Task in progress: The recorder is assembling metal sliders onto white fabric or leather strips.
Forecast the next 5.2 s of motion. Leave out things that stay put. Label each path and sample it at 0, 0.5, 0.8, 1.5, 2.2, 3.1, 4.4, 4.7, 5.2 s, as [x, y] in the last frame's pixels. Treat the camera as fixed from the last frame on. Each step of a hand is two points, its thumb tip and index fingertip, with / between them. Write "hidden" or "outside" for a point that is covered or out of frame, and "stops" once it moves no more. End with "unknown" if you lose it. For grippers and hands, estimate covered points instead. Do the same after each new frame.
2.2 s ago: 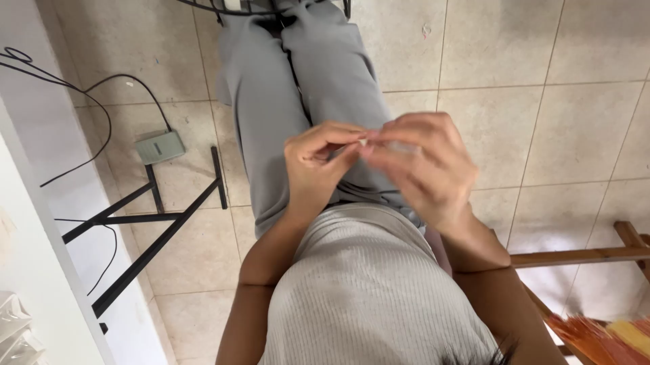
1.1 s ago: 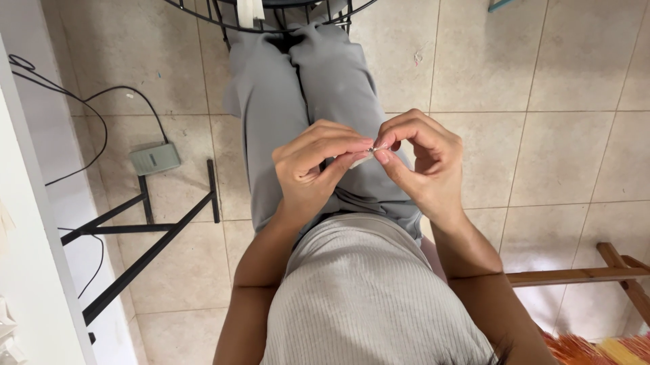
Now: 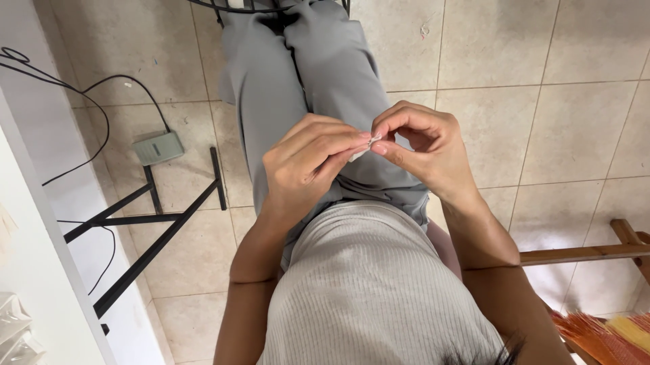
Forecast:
white zipper strip: [360, 153] [377, 140] [360, 129] [349, 139] [364, 120] [354, 114] [362, 126] [347, 142] [359, 109]
small metal zipper slider: [371, 143] [369, 140] [368, 138] [366, 135] [365, 130] [372, 130] [362, 133] [362, 124] [360, 126]
left hand: [367, 144]/[364, 135] [372, 147]/[367, 137] [366, 143]/[363, 136] [369, 158]/[345, 147] [356, 129]/[358, 122] [361, 133]/[363, 126] [359, 126]/[355, 129] [355, 123]/[350, 116] [350, 128]/[352, 121]
right hand: [374, 148]/[376, 139] [377, 145]/[381, 139] [373, 144]/[376, 138] [372, 139]/[378, 133] [364, 137]/[359, 133] [373, 136]/[369, 143] [362, 141]/[369, 152] [374, 123]/[368, 140] [355, 135]/[367, 125]

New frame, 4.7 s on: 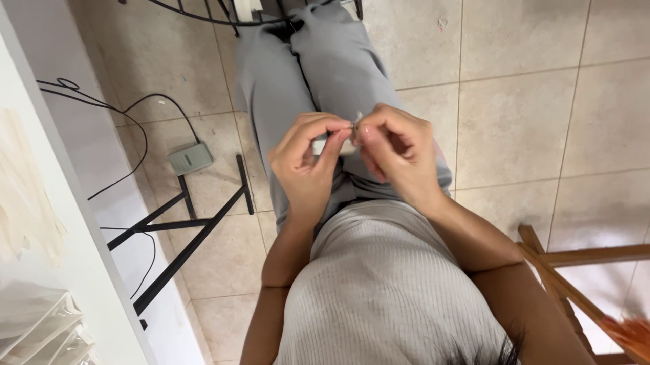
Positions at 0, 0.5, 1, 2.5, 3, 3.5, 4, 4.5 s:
white zipper strip: [340, 147] [350, 114] [335, 96] [342, 121] [346, 129] [345, 144] [344, 133] [339, 132]
small metal zipper slider: [353, 129] [352, 131] [354, 131] [355, 131] [353, 134] [352, 137] [347, 150] [341, 149]
left hand: [347, 129]/[341, 122] [343, 134]/[342, 128] [344, 131]/[342, 127] [346, 135]/[344, 130] [334, 126]/[334, 121] [331, 142]/[328, 119] [341, 141]/[339, 137] [333, 143]/[331, 141]
right hand: [366, 127]/[362, 144] [349, 140]/[361, 130] [357, 137]/[357, 138] [362, 133]/[361, 145] [359, 132]/[358, 145] [358, 141]/[364, 135] [356, 150]/[362, 143] [350, 151]/[353, 142]

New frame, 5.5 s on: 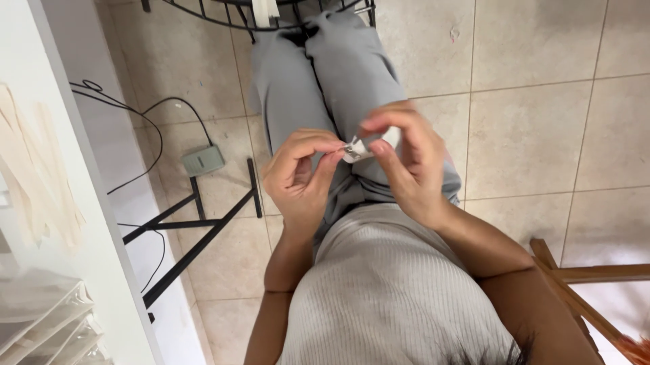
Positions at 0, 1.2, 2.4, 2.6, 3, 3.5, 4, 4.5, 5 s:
white zipper strip: [364, 150] [361, 124] [366, 85] [367, 78] [377, 80] [465, 159] [520, 184] [422, 205] [364, 117]
small metal zipper slider: [348, 148] hidden hidden hidden hidden hidden hidden hidden [366, 157]
left hand: [342, 147]/[334, 144] [353, 155]/[346, 145] [341, 108]/[337, 101] [341, 103]/[337, 101] [334, 98]/[332, 94] [364, 246]/[366, 241] [374, 309]/[378, 301] [375, 256]/[369, 265] [353, 154]/[347, 152]
right hand: [370, 141]/[371, 123] [363, 147]/[360, 140] [348, 101]/[350, 105] [346, 98]/[348, 102] [346, 98]/[352, 99] [361, 228]/[370, 218] [385, 270]/[411, 274] [375, 225]/[393, 217] [370, 159]/[376, 169]

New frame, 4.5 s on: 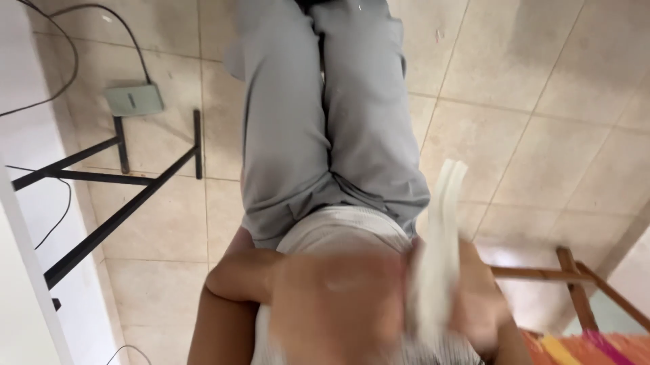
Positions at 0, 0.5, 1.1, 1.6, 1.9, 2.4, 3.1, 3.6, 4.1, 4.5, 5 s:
white zipper strip: [440, 248] [408, 148] [424, 148] [444, 122] [429, 126] [369, 115] [382, 129] [373, 139] [404, 147] [410, 161] [391, 155]
small metal zipper slider: hidden [398, 191] [393, 183] [390, 151] [389, 137] [374, 135] [381, 148] [387, 159] [405, 163] [416, 162] [489, 91]
left hand: [373, 287]/[369, 297] [389, 188]/[392, 190] [386, 183]/[385, 181] [377, 150]/[377, 150] [364, 133]/[361, 131] [365, 129]/[369, 127] [370, 142]/[371, 130] [369, 154]/[374, 129] [390, 168]/[398, 162] [403, 181]/[417, 177] [384, 173]/[397, 170]
right hand: [396, 267]/[410, 257] [395, 190]/[397, 201] [395, 188]/[400, 197] [383, 160]/[390, 165] [388, 146]/[396, 151] [394, 139]/[383, 156] [379, 157]/[397, 151] [384, 163]/[402, 152] [411, 162]/[423, 154] [423, 156]/[438, 157] [505, 89]/[507, 94]

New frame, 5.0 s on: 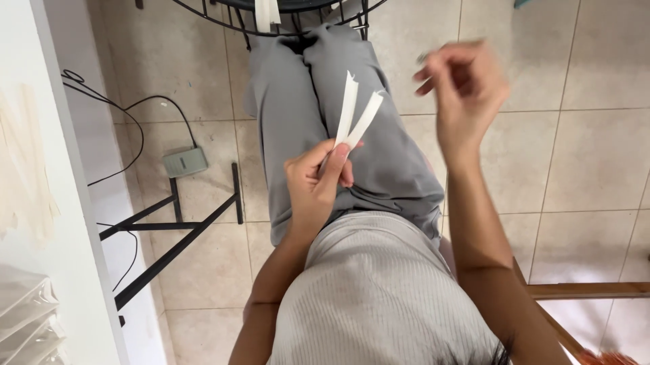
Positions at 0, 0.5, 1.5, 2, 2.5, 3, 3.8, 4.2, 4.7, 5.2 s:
white zipper strip: [349, 130] [359, 117] [358, 118] [350, 133] [354, 149] [352, 150] [359, 143] [362, 144] [346, 133] [367, 131]
small metal zipper slider: [420, 59] [356, 145] [351, 143] [388, 112] [381, 121] [379, 130] [365, 123] [363, 125] [359, 124] [356, 137]
left hand: [346, 146]/[359, 143] [353, 149]/[364, 148] [351, 118]/[357, 107] [349, 127]/[352, 127] [359, 142]/[350, 141] [362, 143]/[353, 142] [359, 130]/[357, 121] [356, 132]/[355, 125] [352, 128]/[347, 124] [351, 137]/[349, 130]
right hand: [433, 54]/[437, 58] [364, 141]/[361, 133] [354, 142]/[358, 135] [390, 115]/[402, 112] [385, 122]/[395, 120] [378, 127]/[394, 140] [366, 127]/[375, 123] [369, 122]/[377, 120] [364, 126]/[367, 123] [375, 138]/[380, 108]

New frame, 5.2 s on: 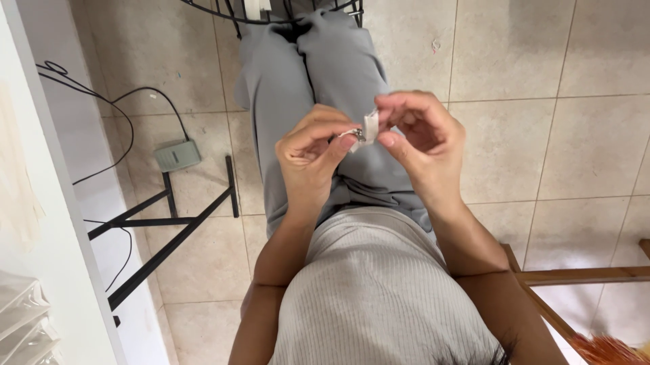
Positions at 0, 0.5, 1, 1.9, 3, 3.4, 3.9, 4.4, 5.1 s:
white zipper strip: [370, 128] [362, 140] [354, 140] [357, 138] [355, 145] [346, 137] [354, 132] [364, 139] [350, 97]
left hand: [353, 134]/[351, 126] [354, 135]/[349, 117] [346, 128]/[349, 121] [349, 131]/[348, 125] [352, 132]/[353, 127] [342, 132]/[345, 123] [346, 138]/[341, 134] [353, 142]/[350, 138] [322, 141]/[320, 133]
right hand: [378, 135]/[384, 103] [369, 130]/[374, 126] [367, 139]/[372, 134] [365, 136]/[370, 129] [366, 136]/[368, 134] [361, 128]/[366, 119] [358, 153]/[356, 140] [366, 146]/[352, 159] [365, 145]/[351, 149]

